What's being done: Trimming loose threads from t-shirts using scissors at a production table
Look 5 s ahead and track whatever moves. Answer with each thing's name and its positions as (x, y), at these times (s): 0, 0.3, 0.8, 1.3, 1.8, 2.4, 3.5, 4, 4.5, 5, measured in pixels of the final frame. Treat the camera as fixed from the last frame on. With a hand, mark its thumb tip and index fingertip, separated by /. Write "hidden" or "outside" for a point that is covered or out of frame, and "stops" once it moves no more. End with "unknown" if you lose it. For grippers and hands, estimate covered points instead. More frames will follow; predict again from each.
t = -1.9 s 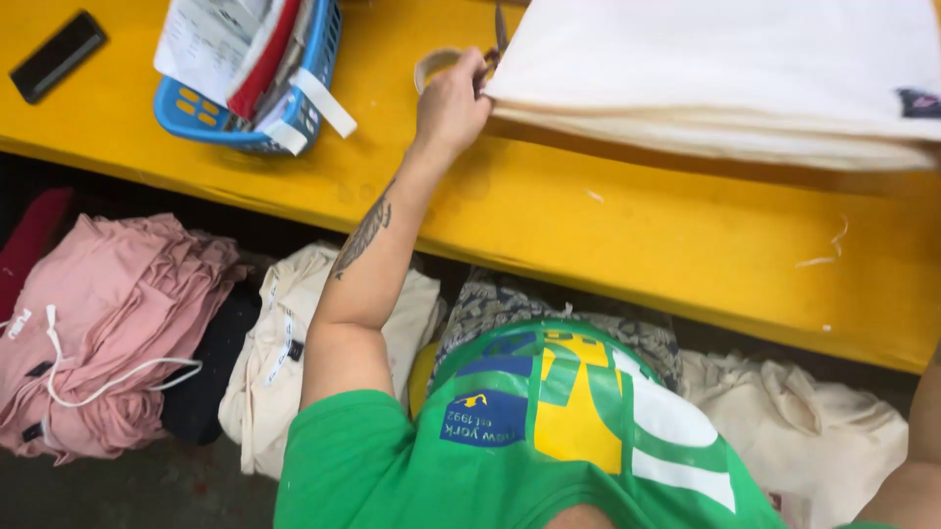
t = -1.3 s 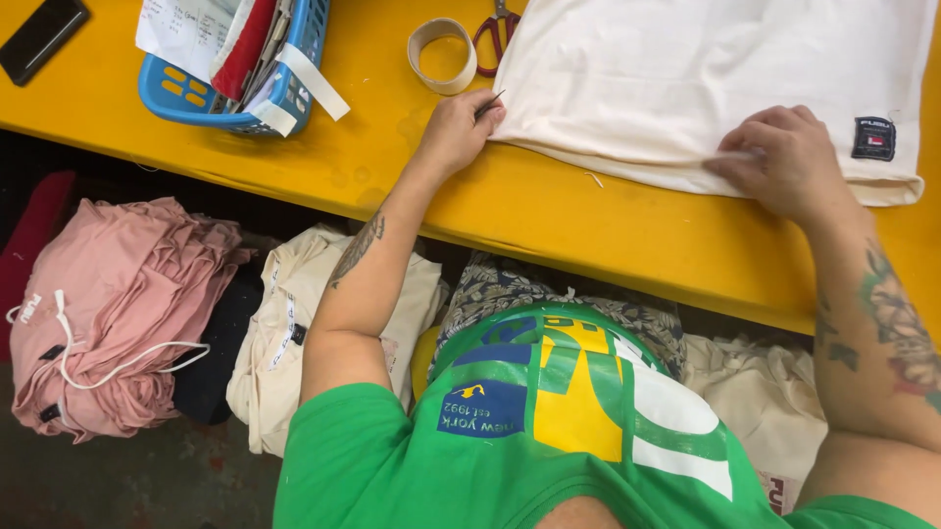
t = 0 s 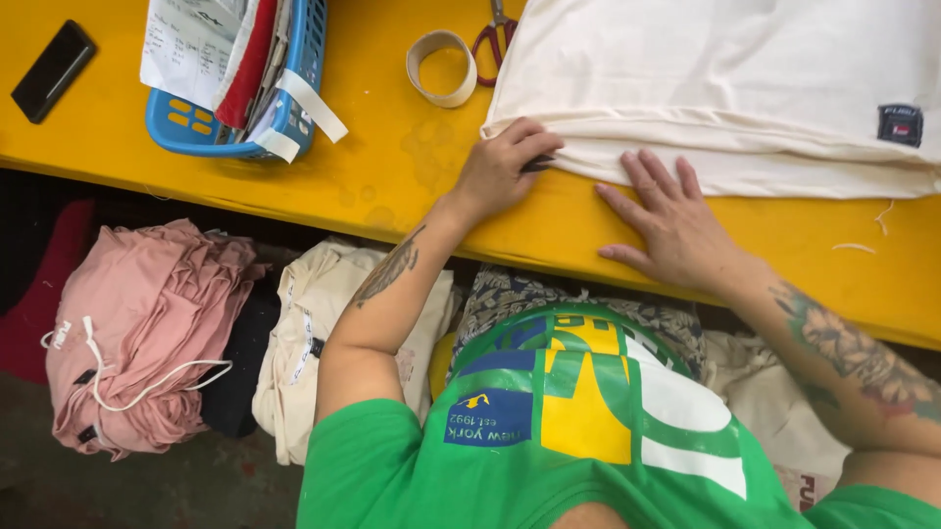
cream t-shirt: (720, 76) (725, 94) (730, 89) outside outside outside outside outside outside outside
black thread snips: (537, 163) (604, 165) (589, 173) (596, 62) (506, 89) (501, 114) (360, 103) stops
left hand: (538, 157)/(559, 143) (604, 170)/(618, 157) (578, 170)/(591, 153) (635, 66)/(636, 19) (532, 96)/(526, 94) (530, 127)/(508, 104) (474, 21)/(466, 12) (510, 40)/(506, 19) (473, 9)/outside (487, 39)/(491, 42)
right hand: (603, 252)/(601, 182) (602, 249)/(590, 184) (915, 146)/outside (761, 24)/outside outside (654, 10)/(637, 3) (622, 47)/(621, 14) (622, 45)/(618, 29) (599, 69)/(605, 37) (574, 87)/(573, 66)

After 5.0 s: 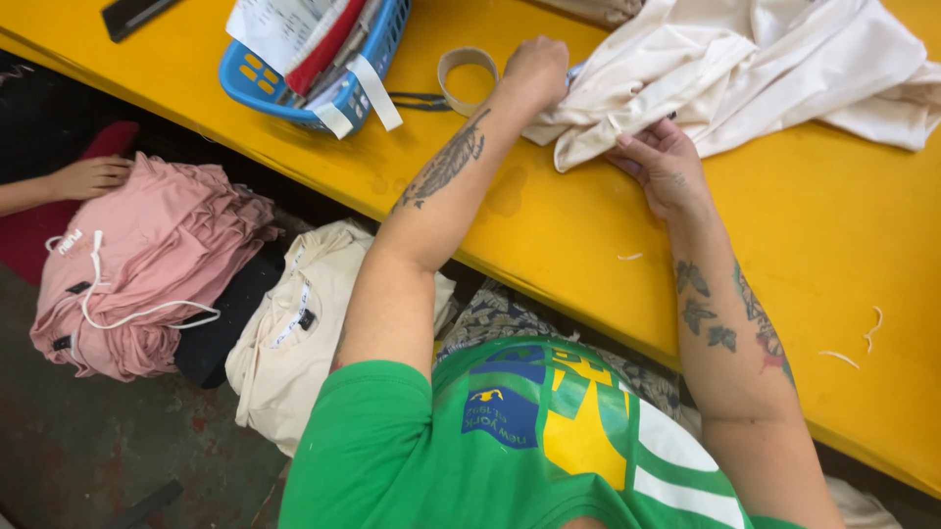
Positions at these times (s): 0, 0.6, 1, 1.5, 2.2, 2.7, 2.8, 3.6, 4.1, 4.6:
red-handled scissors: hidden hidden hidden (599, 120) (574, 138) (584, 132) (587, 130) stops
left hand: (550, 78)/(552, 82) (559, 53)/(558, 35) (584, 3)/outside (601, 139)/(588, 126) (546, 162)/(563, 124) (557, 158)/(564, 128) (559, 160)/(565, 128) (556, 151)/(570, 120) (577, 145)/(578, 118) (582, 146)/(574, 124)
right hand: (618, 138)/(622, 121) (620, 135)/(627, 126) (621, 130)/(624, 112) (629, 124)/(632, 112) (641, 122)/(652, 102) (642, 120)/(646, 99) (639, 120)/(644, 102) (641, 117)/(647, 99) (668, 111)/(669, 94) (643, 116)/(641, 94)

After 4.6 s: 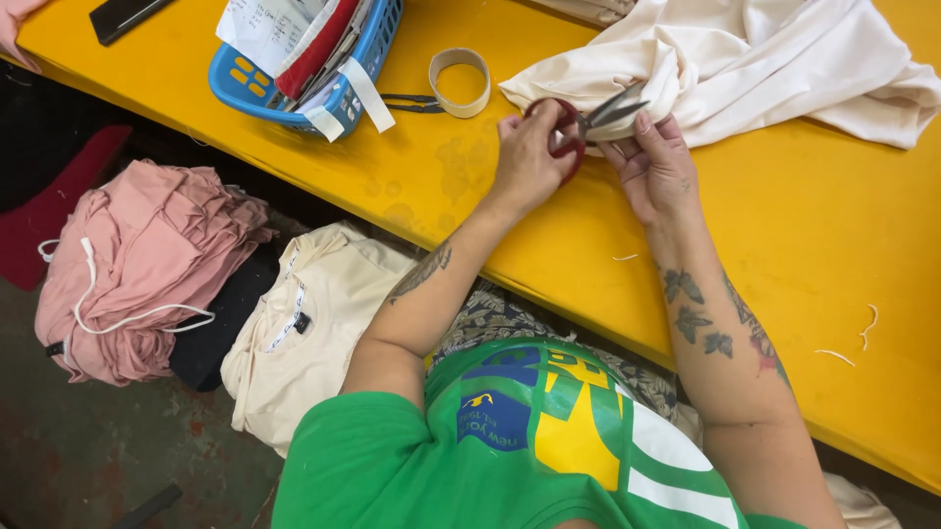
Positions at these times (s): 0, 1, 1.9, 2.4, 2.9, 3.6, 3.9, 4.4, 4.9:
cream t-shirt: (735, 66) (723, 81) (713, 81) stops
red-handled scissors: (581, 125) (542, 156) (551, 155) (555, 153) (558, 151) stops
left hand: (577, 147)/(568, 125) (531, 178)/(523, 156) (544, 169)/(532, 156) (545, 174)/(538, 157) (546, 173)/(535, 161) (546, 175)/(540, 155) (553, 172)/(543, 151) stops
right hand: (638, 117)/(636, 95) (593, 140)/(604, 121) (610, 128)/(613, 112) (603, 132)/(611, 109) (603, 132)/(613, 111) (614, 123)/(620, 104) (609, 126)/(615, 105) (609, 126)/(616, 105) (607, 127)/(619, 94)

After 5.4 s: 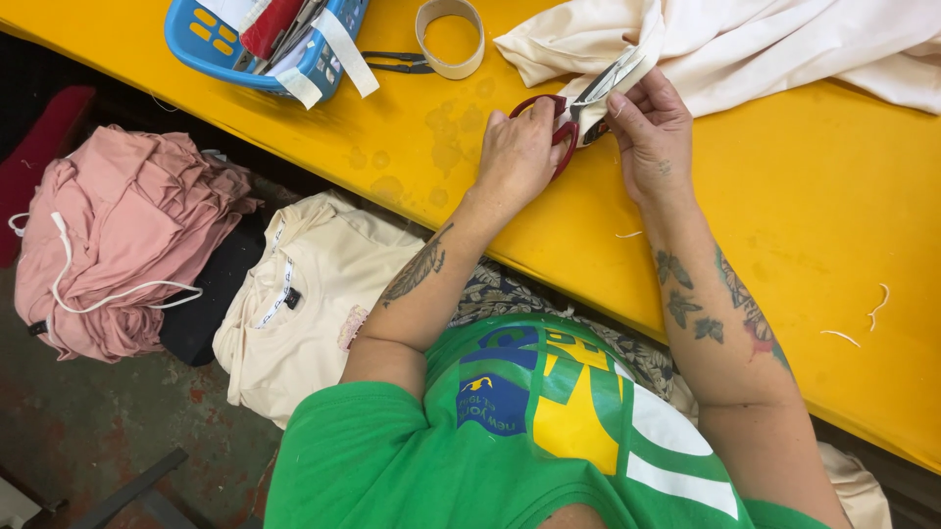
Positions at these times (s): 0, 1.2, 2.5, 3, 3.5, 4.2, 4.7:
cream t-shirt: (728, 41) (731, 46) (742, 41) (743, 46) (742, 52) (753, 44) (736, 49)
red-handled scissors: (568, 112) (586, 131) (577, 115) (577, 120) (583, 120) (590, 115) (525, 80)
left hand: (563, 139)/(550, 118) (567, 153)/(569, 124) (552, 143)/(552, 112) (556, 139)/(553, 113) (563, 138)/(551, 119) (566, 137)/(555, 117) (520, 101)/(495, 88)
right hand: (609, 98)/(626, 51) (647, 80)/(638, 67) (637, 87)/(647, 64) (635, 83)/(647, 60) (639, 84)/(647, 62) (632, 89)/(637, 60) (731, 55)/(735, 64)

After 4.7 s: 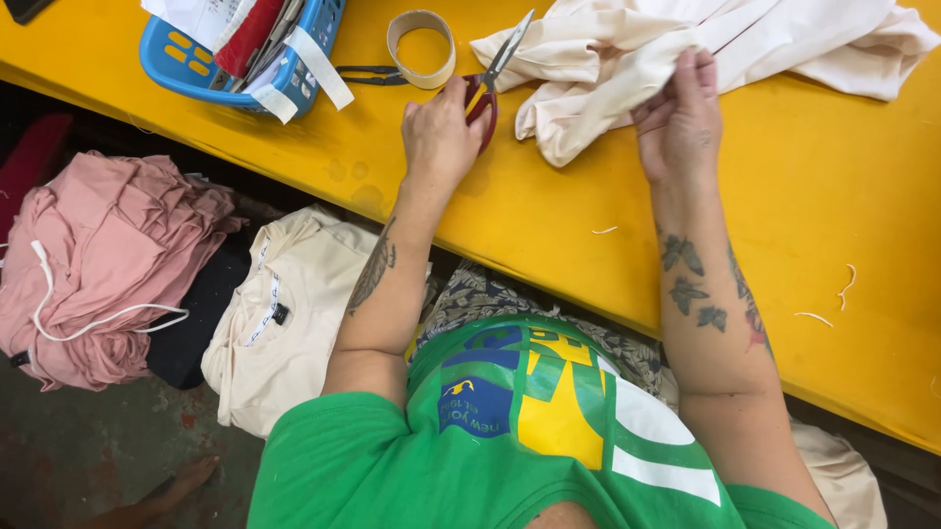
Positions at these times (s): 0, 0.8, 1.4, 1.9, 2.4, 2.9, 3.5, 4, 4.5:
cream t-shirt: (691, 47) (689, 69) (729, 105) (780, 98) (779, 108) (728, 110) (729, 113) (738, 115) (745, 122)
red-handled scissors: (487, 82) (462, 119) stops
left hand: (491, 107)/(467, 96) (549, 69)/(553, 41) (570, 107)/(561, 97) (548, 41)/(551, 19) (529, 32)/(538, 10) (509, 85)/(528, 64) (518, 64)/(513, 69) (544, 133)/(535, 124) (539, 113)/(527, 122)
right hand: (686, 53)/(691, 61) (713, 99)/(707, 82) (819, 193)/(844, 189) unknown

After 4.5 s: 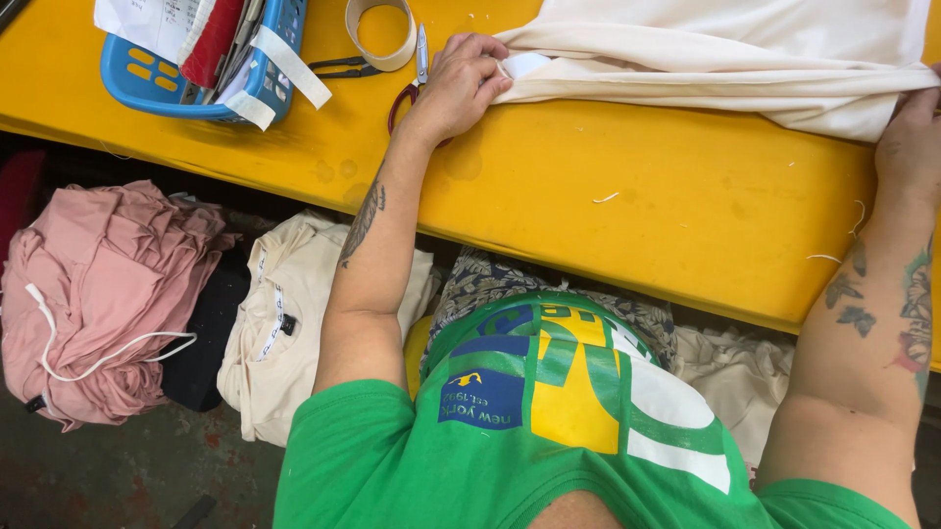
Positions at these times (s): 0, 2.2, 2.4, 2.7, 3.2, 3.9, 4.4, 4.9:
cream t-shirt: (720, 62) (558, 45) outside (719, 35) (728, 19) (740, 27) (687, 46) (679, 52)
left hand: (509, 80)/(498, 91) (498, 33)/(512, 22) (544, 36)/(556, 31) outside (709, 36)/(712, 21) (780, 163)/(796, 159) (707, 8)/outside outside
right hand: (936, 75)/(935, 60) outside unknown

